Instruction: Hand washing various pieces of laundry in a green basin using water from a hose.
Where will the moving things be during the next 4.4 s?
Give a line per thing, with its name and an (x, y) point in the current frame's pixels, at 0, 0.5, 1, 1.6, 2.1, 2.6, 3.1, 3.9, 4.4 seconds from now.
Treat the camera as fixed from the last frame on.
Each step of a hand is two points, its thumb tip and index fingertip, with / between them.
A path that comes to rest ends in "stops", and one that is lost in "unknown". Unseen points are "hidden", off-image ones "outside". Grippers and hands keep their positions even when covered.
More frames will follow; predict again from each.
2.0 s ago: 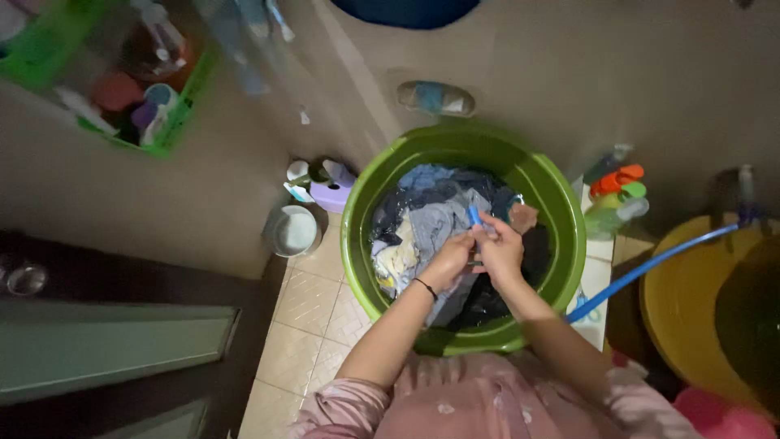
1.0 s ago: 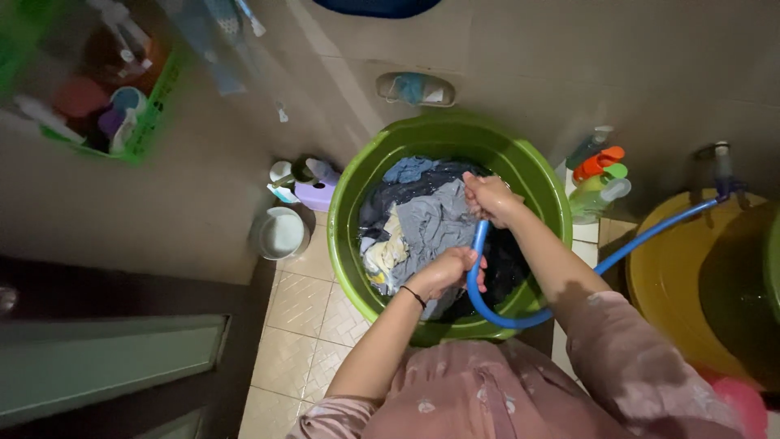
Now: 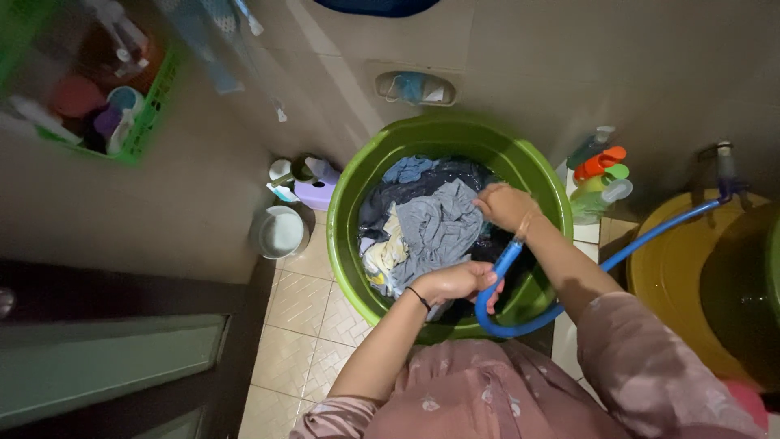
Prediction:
blue water hose: (540, 322) (540, 320) (543, 316) (548, 316) (570, 296) (592, 304) (589, 304) (584, 306) (583, 288)
left hand: (499, 273)/(498, 289) (496, 293)/(497, 305) (479, 268)/(484, 277) (442, 243)/(454, 250) (435, 225)/(440, 231) (435, 185)/(433, 182) (427, 174)/(420, 177) (423, 189)/(412, 192) (443, 196)/(444, 197)
right hand: (473, 204)/(481, 205) (477, 205)/(480, 203) (468, 215)/(469, 213) (450, 220)/(453, 218) (450, 241)/(444, 225) (471, 260)/(458, 239) (465, 249)/(453, 226) (465, 242)/(456, 232) (483, 213)/(479, 199)

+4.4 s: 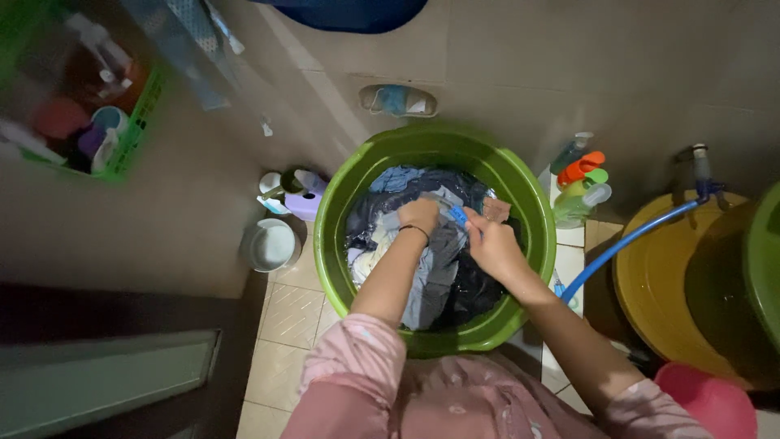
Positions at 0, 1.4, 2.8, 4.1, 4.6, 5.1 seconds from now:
blue water hose: (567, 296) (577, 289) (573, 293) (580, 325) (738, 362) outside
left hand: (431, 207)/(432, 208) (403, 248)/(404, 251) (408, 249)/(411, 253) (554, 344)/(576, 312) (741, 378)/(770, 359) outside
right hand: (467, 224)/(464, 210) (522, 225)/(523, 210) (515, 229)/(514, 215) (664, 243)/(663, 226) outside outside

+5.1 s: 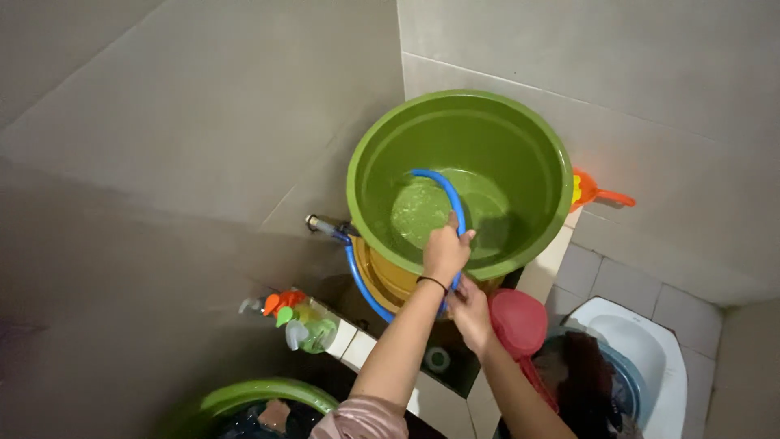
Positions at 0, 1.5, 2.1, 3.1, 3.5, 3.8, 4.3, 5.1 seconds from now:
blue water hose: (453, 287) (420, 270) stops
left hand: (472, 232)/(454, 211) outside outside outside outside outside outside outside
right hand: (447, 289)/(445, 274) outside outside outside outside outside outside outside

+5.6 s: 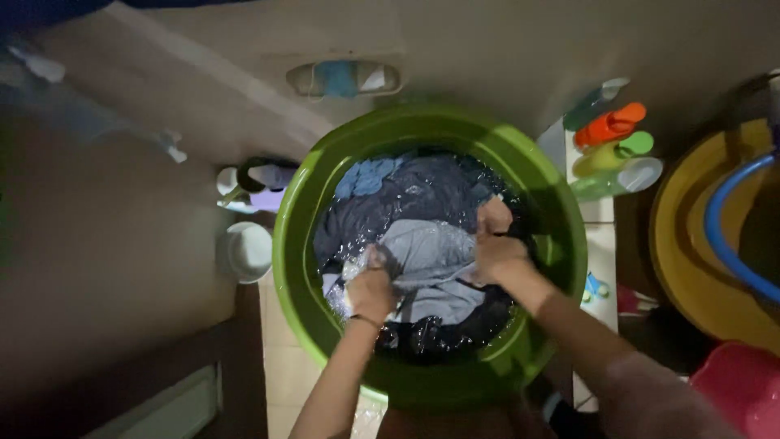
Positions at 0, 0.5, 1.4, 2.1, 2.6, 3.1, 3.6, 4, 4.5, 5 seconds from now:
light grey garment: (429, 266) (438, 259) (417, 281) (413, 293) (417, 273) (411, 246) (407, 262) (406, 274) (376, 261) (379, 296)
left hand: (395, 293)/(367, 244) (410, 287)/(398, 266) (368, 306)/(386, 291) (399, 271)/(414, 257) (349, 280)/(353, 301) (403, 227)/(373, 199) (393, 289)/(387, 227) (392, 282)/(390, 252) (380, 273)/(363, 265) (385, 284)/(404, 273)
right hand: (468, 279)/(482, 229) (442, 293)/(431, 245) (419, 256)/(421, 202) (410, 270)/(423, 259) (478, 240)/(498, 245) (421, 228)/(427, 210) (425, 263)/(422, 238) (411, 260)/(413, 254) (391, 275)/(397, 253) (373, 324)/(388, 305)

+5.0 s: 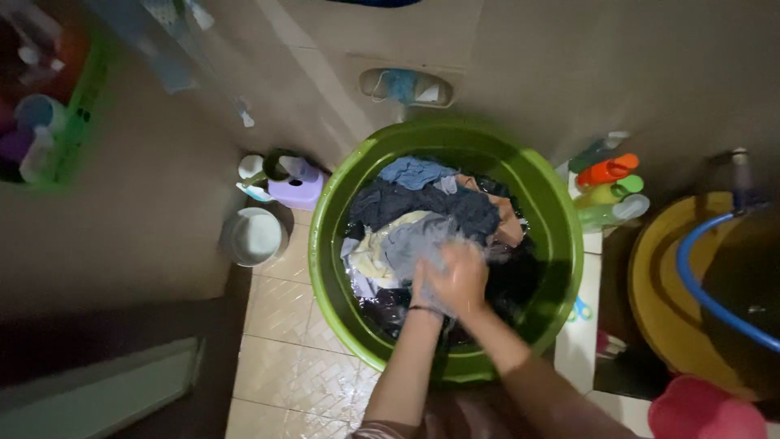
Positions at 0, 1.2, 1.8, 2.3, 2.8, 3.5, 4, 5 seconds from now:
light grey garment: (424, 250) (429, 257) (414, 246) (435, 262) (430, 256) (432, 252) (427, 249) (429, 258)
left hand: (424, 247)/(442, 241) (421, 228)/(435, 224) (381, 208)/(419, 193) (397, 197)/(417, 191) (408, 207)/(410, 198) (437, 275)/(421, 230) (436, 246)/(422, 220) (435, 266)/(439, 256)
right hand: (425, 262)/(440, 250) (436, 231)/(446, 224) (402, 288)/(400, 249) (426, 271)/(419, 214) (433, 190)/(433, 191) (450, 250)/(442, 224) (450, 236)/(447, 226) (440, 247)/(453, 255)

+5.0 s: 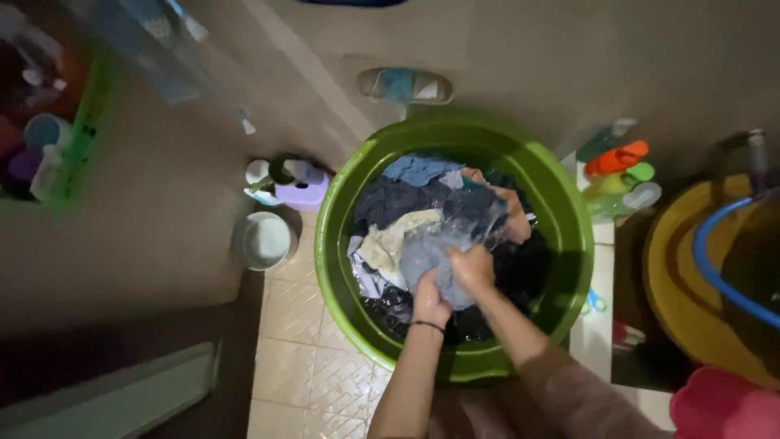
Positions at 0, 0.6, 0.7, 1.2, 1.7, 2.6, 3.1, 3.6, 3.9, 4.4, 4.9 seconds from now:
light grey garment: (435, 259) (445, 243) (436, 237) (434, 236) (431, 224) (433, 188) (443, 256) (484, 281) (470, 256) (503, 294) outside
left hand: (441, 266)/(445, 256) (398, 240)/(448, 225) (392, 226)/(426, 206) (434, 236)/(439, 227) (385, 216)/(389, 183) (391, 256)/(415, 256) (406, 217)/(440, 209) (508, 265)/(492, 203) (493, 205)/(476, 199) (530, 242)/(512, 233) (754, 255)/(740, 261)
right hand: (445, 247)/(459, 254) (445, 236)/(444, 185) (446, 272)/(433, 219) (445, 210)/(444, 217) (426, 261)/(447, 184) (546, 144)/(476, 117) (514, 218)/(506, 204) (512, 229)/(490, 187) (482, 184)/(466, 185) (531, 235)/(517, 233) outside

